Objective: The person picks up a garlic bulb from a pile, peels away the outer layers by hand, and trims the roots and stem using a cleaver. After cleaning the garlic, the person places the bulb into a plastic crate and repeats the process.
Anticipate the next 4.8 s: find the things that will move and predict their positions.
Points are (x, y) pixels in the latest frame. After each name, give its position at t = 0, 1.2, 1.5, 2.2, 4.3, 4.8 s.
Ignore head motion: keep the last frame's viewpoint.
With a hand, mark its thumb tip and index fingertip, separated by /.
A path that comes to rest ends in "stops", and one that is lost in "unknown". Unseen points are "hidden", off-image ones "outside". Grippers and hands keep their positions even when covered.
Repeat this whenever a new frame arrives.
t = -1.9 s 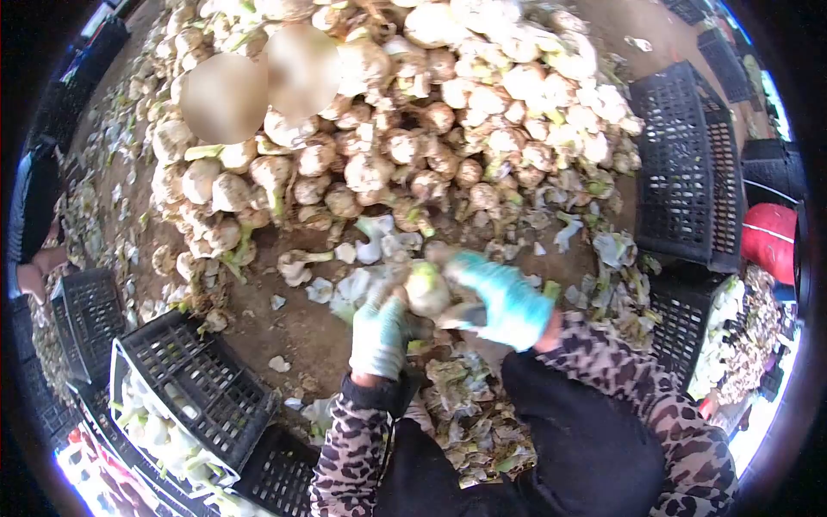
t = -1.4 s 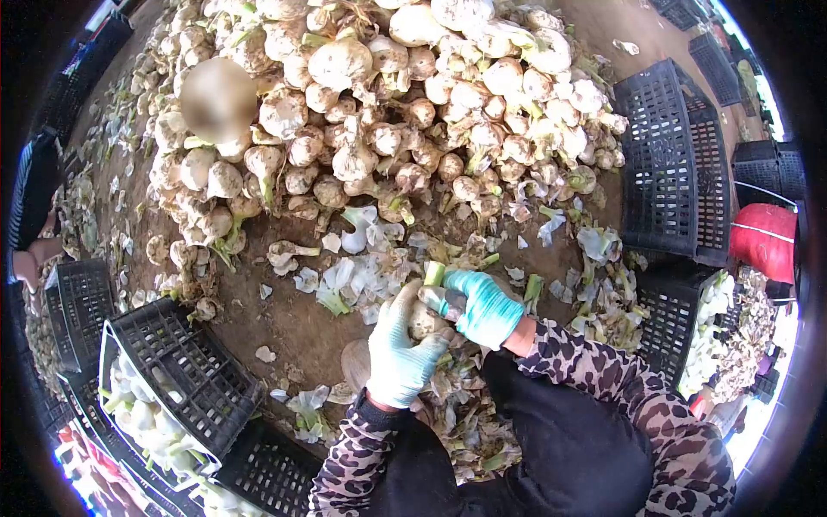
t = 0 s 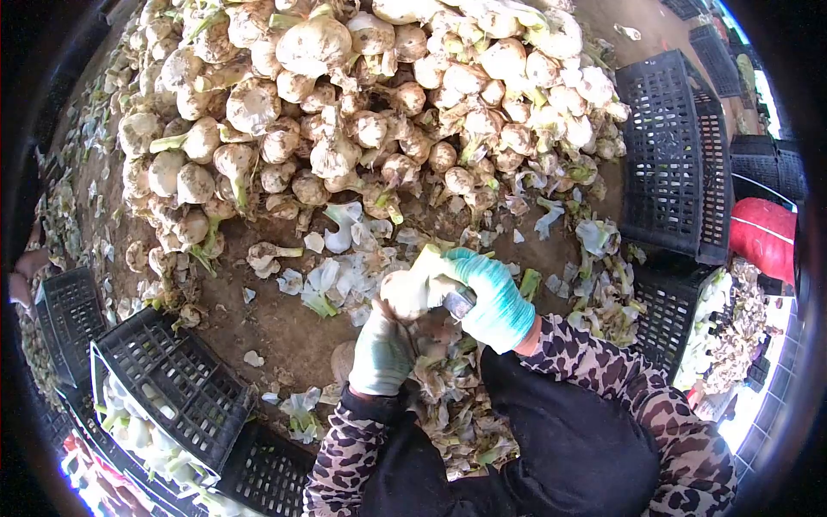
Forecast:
garlic bulb with short green stem: (406, 295) (407, 309) (392, 324) (396, 340) (359, 312) (736, 166)
small metal peeling blade: (455, 302) (451, 339) (484, 300) (436, 329) (436, 343) hidden
left hand: (387, 315)/(436, 295) (405, 319)/(392, 281) (363, 320)/(387, 284) (359, 316)/(387, 307) (300, 293)/(349, 279) (590, 507)/(684, 452)
right hand: (445, 293)/(434, 271) (441, 326)/(445, 319) (470, 293)/(463, 257) (418, 329)/(433, 320) (420, 336)/(406, 292) (739, 197)/(720, 169)

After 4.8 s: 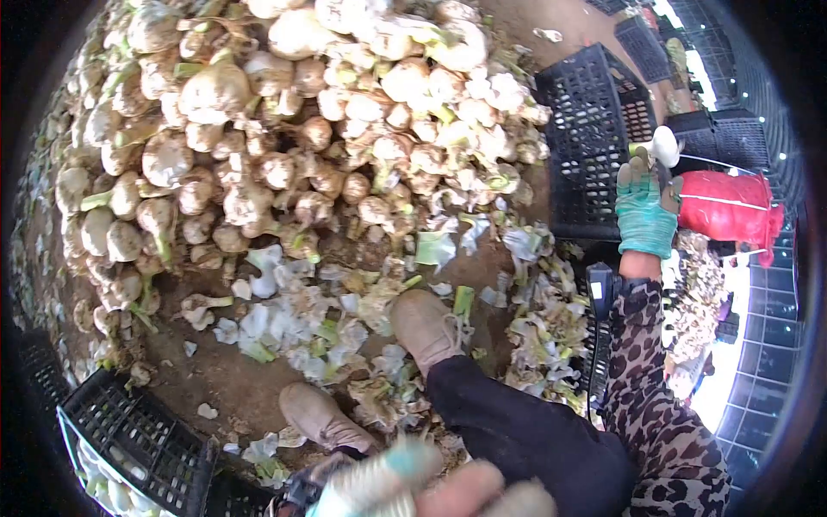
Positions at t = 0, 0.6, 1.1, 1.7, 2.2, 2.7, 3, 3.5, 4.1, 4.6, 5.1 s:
small garlic bulb with long pale stem: (198, 309) (198, 309) (212, 312) (338, 354) (311, 349) (320, 354) (319, 362) (331, 362) (341, 363) (328, 354) (304, 361)
small metal peeling blade: hidden hidden (362, 306) (361, 335) (360, 346) (381, 339) (379, 339) (374, 338) (371, 352) (369, 369) (391, 349)
left hand: outside/(611, 491) (263, 373)/(256, 340) (209, 318)/(187, 301) (355, 366)/(326, 331) (332, 356)/(290, 323) (310, 357)/(310, 329) (289, 364)/(309, 330) (310, 356)/(310, 327) (318, 354)/(314, 337) (320, 343)/(310, 339) (263, 349)/(289, 330)
right hand: (673, 176)/(649, 152) (453, 251)/(446, 241) (334, 313)/(327, 296) (343, 344)/(352, 334) (344, 342)/(336, 323) (372, 335)/(356, 321) (395, 293)/(384, 273) (349, 347)/(344, 338) (360, 357)/(351, 347) (356, 367)/(362, 338) (381, 342)/(355, 304)

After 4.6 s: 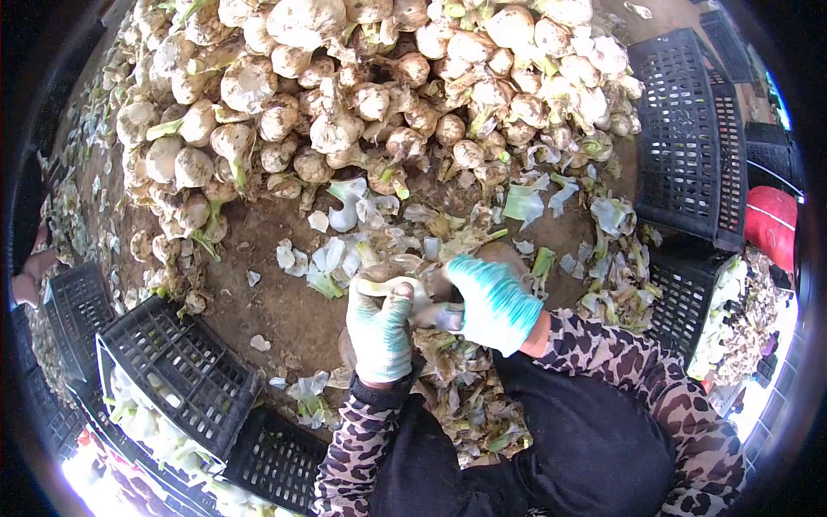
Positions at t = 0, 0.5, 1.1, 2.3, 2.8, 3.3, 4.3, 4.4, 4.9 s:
small garlic bulb with long pale stem: (407, 295) (380, 299) (752, 163) hidden hidden hidden hidden hidden hidden
large garlic bulb with thick green stem: hidden hidden (312, 162) (409, 306) (403, 316) (406, 306) (407, 305) (409, 308) (413, 313)
small metal peeling blade: (446, 317) (473, 298) hidden (446, 294) (453, 297) (451, 298) (445, 295) stops
left hand: (401, 281)/(390, 277) (337, 281)/(370, 264) (341, 193)/(319, 162) (433, 326)/(408, 278) (425, 339)/(404, 291) (429, 328)/(402, 280) (404, 326)/(398, 264) (405, 323)/(400, 262) (411, 347)/(399, 278)
right hand: (433, 312)/(444, 282) (463, 290)/(443, 246) (752, 190)/(733, 155) (436, 305)/(424, 289) (433, 315)/(437, 298) (440, 298)/(458, 295) (430, 302)/(430, 288) (432, 296)/(432, 285) (461, 263)/(465, 257)

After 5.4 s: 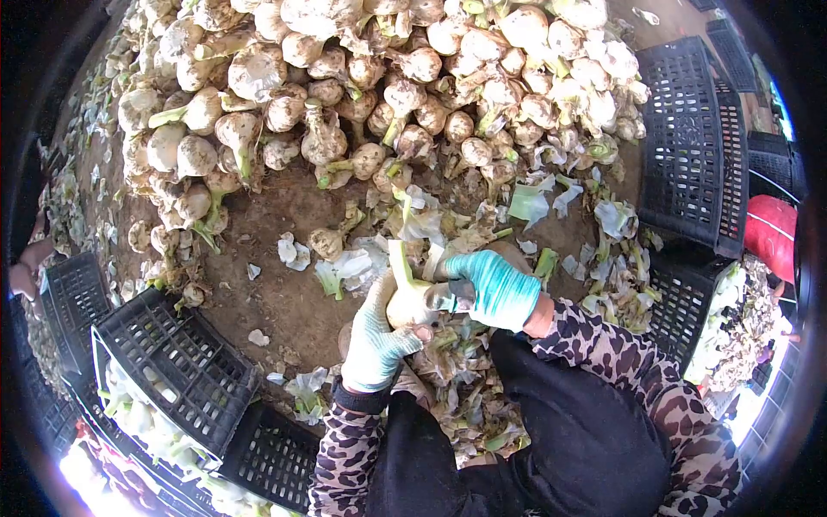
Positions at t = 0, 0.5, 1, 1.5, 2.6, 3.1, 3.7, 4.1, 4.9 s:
large garlic bulb with thick green stem: (412, 305) (415, 325) (413, 312) (420, 308) (418, 317) (414, 303) (416, 297) (385, 294) (373, 305)
small metal peeling blade: (456, 292) (466, 293) (460, 300) (455, 313) (458, 300) (454, 307) (474, 277) (470, 281) (462, 288)
left hand: (434, 337)/(403, 268) (416, 369)/(416, 272) (430, 350)/(404, 269) (440, 342)/(414, 275) (420, 342)/(402, 261) (435, 333)/(415, 279) (388, 313)/(424, 276) (359, 306)/(376, 271) (322, 285)/(367, 264)
right hand: (436, 302)/(437, 285) (450, 305)/(428, 296) (435, 306)/(429, 288) (434, 307)/(434, 278) (437, 303)/(435, 283) (444, 305)/(434, 282) (449, 277)/(444, 278) (486, 241)/(481, 236) (457, 270)/(443, 238)

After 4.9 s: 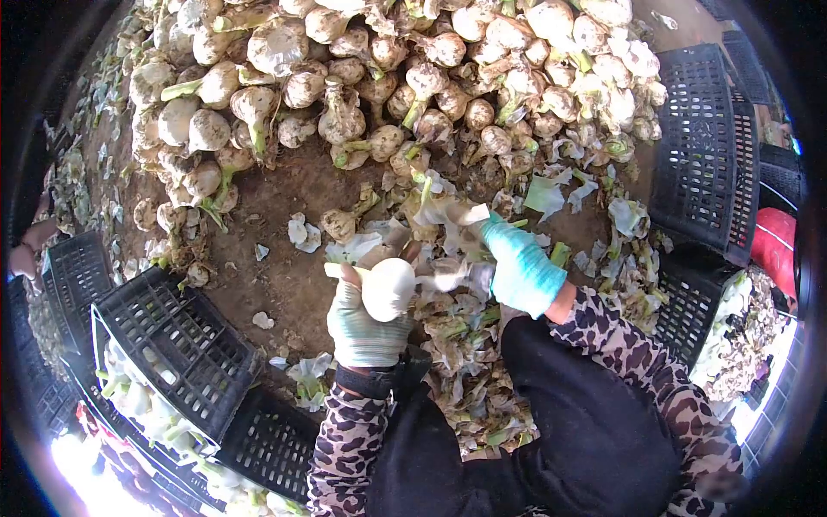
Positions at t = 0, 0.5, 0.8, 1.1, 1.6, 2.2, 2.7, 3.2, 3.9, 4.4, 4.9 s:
large garlic bulb with thick green stem: (388, 288) (366, 258) (402, 260) (428, 251) (591, 310) hidden (702, 502) (679, 483) (682, 489) (661, 494) (669, 459)
small metal peeling blade: (479, 275) (463, 318) (457, 280) (506, 302) (631, 355) hidden hidden hidden hidden hidden hidden
cleaver with wooden handle: hidden hidden hidden hidden hidden hidden hidden hidden (693, 432) (763, 422) outside
left hand: (335, 265)/(383, 246) (326, 263)/(363, 240) (348, 256)/(388, 239) (366, 247)/(399, 227) (556, 322)/(542, 293) unknown
right hand: (474, 257)/(463, 224) (456, 323)/(433, 304) (445, 276)/(441, 239) (476, 260)/(452, 249) (604, 365)/(609, 308) unknown

